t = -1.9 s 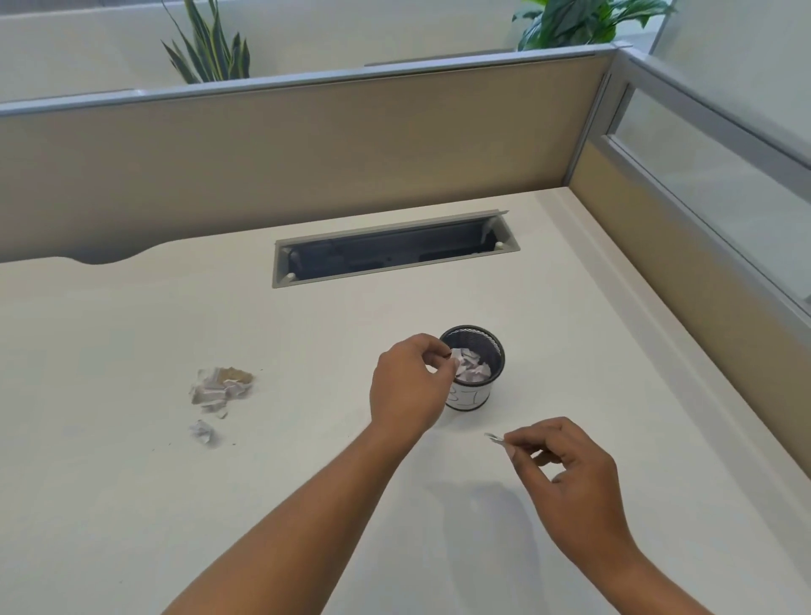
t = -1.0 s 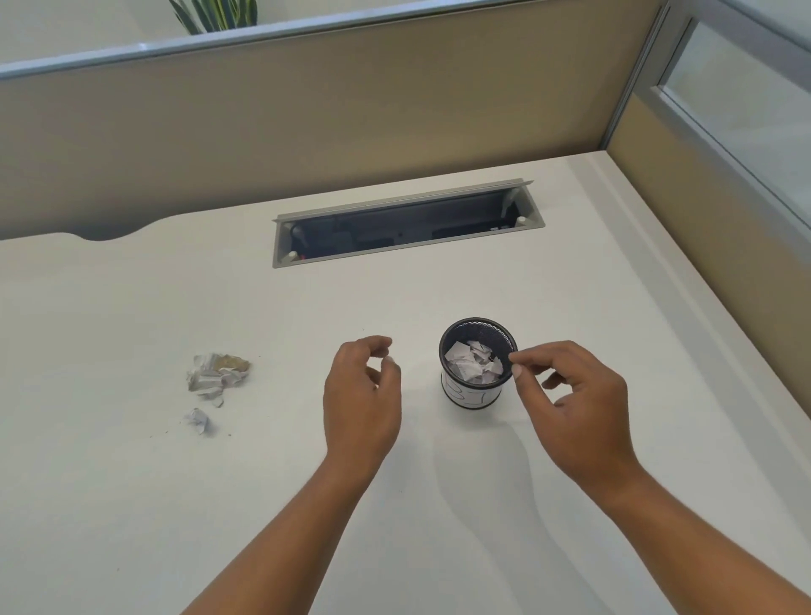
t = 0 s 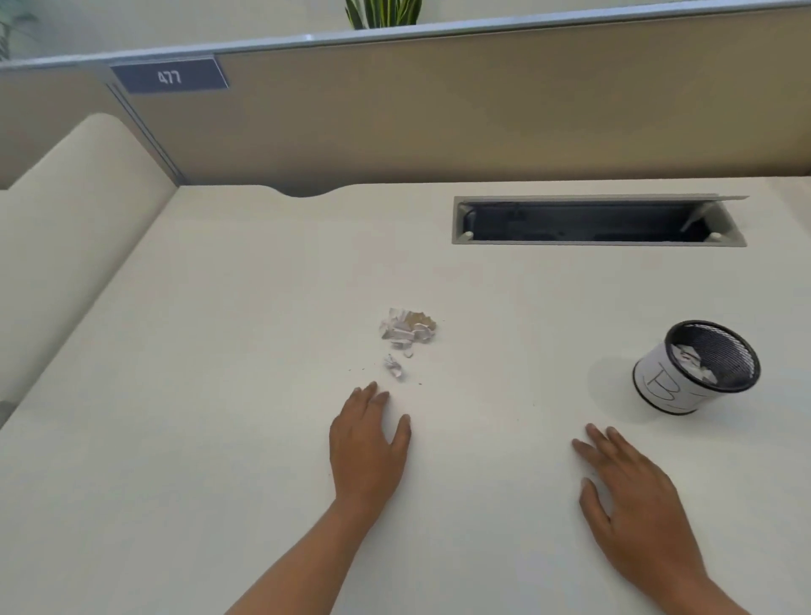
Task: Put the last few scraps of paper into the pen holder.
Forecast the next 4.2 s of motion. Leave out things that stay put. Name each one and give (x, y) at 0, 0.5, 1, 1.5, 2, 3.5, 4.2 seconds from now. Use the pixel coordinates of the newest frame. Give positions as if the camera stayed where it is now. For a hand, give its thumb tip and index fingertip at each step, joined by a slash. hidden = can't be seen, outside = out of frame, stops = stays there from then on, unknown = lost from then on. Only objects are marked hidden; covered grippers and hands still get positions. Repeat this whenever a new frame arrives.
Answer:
crumpled white paper scrap: (394, 368) (402, 367) (399, 377) (409, 386) (404, 387) hidden hidden
brown paper scrap: (421, 320) (421, 320) (421, 320) (425, 328) (466, 345) (708, 346) (705, 356)
left hand: (404, 420)/(384, 396) (398, 372)/(399, 369) (395, 382)/(389, 370) (401, 385)/(406, 380) (384, 384)/(391, 393) (631, 365)/(624, 360) (522, 427)/(510, 413)
right hand: (590, 483)/(577, 447) (570, 461)/(567, 439) (435, 317)/(428, 306) (428, 319)/(426, 324) (475, 340)/(469, 346) (753, 346)/(753, 338) (655, 442)/(659, 429)

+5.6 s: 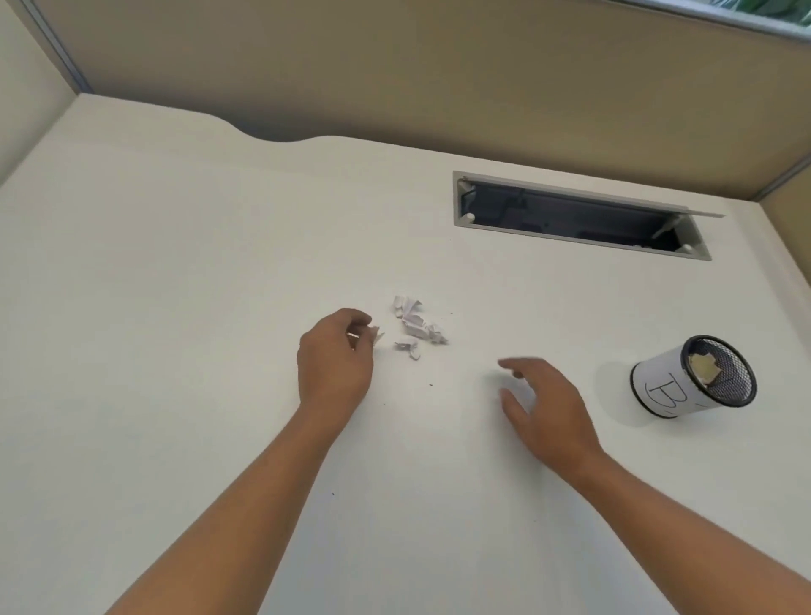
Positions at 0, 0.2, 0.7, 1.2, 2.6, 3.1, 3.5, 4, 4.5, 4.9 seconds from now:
white paper scrap: (370, 335) (367, 370) (379, 419) (570, 439) hidden hidden hidden hidden hidden hidden
small white paper scrap: (436, 335) (436, 335) (475, 428) (639, 529) hidden hidden hidden hidden hidden hidden
small crumpled white paper scrap: (408, 347) (408, 347) (408, 347) (408, 347) (408, 347) (408, 347) (411, 350) (388, 348) (365, 346) (373, 352)
folded white paper scrap: (416, 327) (416, 327) (416, 327) (416, 327) (416, 327) (416, 327) (416, 327) (416, 327) (420, 324) (440, 337)
left hand: (367, 327)/(368, 321) (356, 364)/(359, 350) (377, 409)/(375, 405) (576, 439)/(578, 432) (551, 437)/(521, 398) (548, 417)/(524, 392) (422, 358)/(407, 334) (392, 356)/(393, 354) (357, 345)/(361, 330) (370, 351)/(369, 344)
right hand: (505, 394)/(500, 366) (455, 341)/(453, 307) (473, 430)/(486, 441) (629, 543)/(642, 537) (790, 416)/(810, 416) (661, 529)/(666, 519) (582, 447)/(581, 441) (503, 380)/(498, 376) (409, 324)/(427, 305) (436, 334)/(440, 346)

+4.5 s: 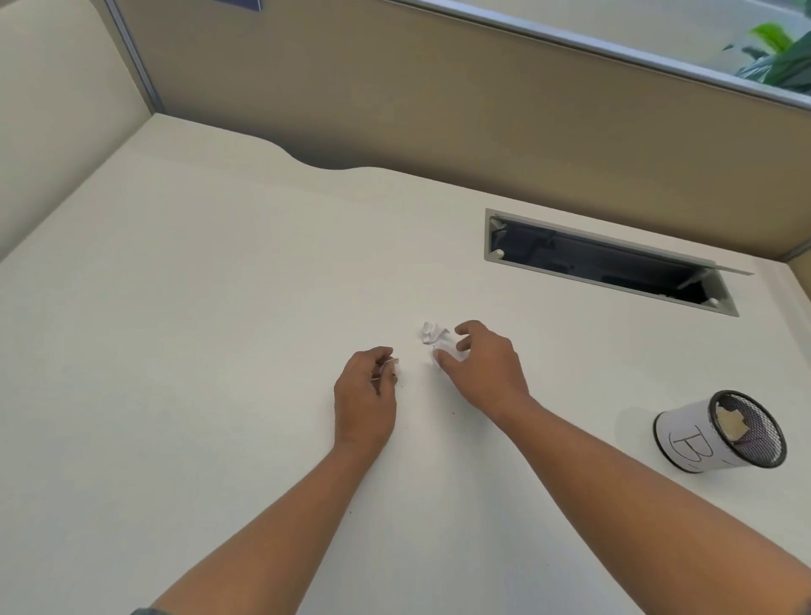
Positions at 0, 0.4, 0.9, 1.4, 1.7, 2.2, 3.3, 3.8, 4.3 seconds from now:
small crumpled white paper scrap: (392, 368) (398, 374) (432, 397) (671, 430) (728, 424) hidden hidden hidden hidden
folded white paper scrap: (446, 351) (465, 366) (533, 432) (701, 462) (778, 441) hidden hidden hidden hidden
crumpled white paper scrap: (432, 334) (432, 334) (432, 334) (432, 334) (432, 334) (432, 334) (503, 350) (565, 355) (561, 402)
left hand: (385, 366)/(390, 352) (397, 373)/(397, 366) (437, 396)/(436, 389) (686, 429)/(679, 422) (741, 421)/(730, 415) (724, 392)/(706, 389) (488, 344)/(489, 337) (507, 453)/(478, 418) (509, 457)/(480, 422)
right hand: (437, 350)/(455, 334) (462, 362)/(465, 375) (529, 432)/(539, 435) (705, 467)/(710, 471) (778, 451)/outside (802, 433)/outside (585, 493)/(587, 487) (596, 407)/(590, 382) (568, 400)/(548, 396)

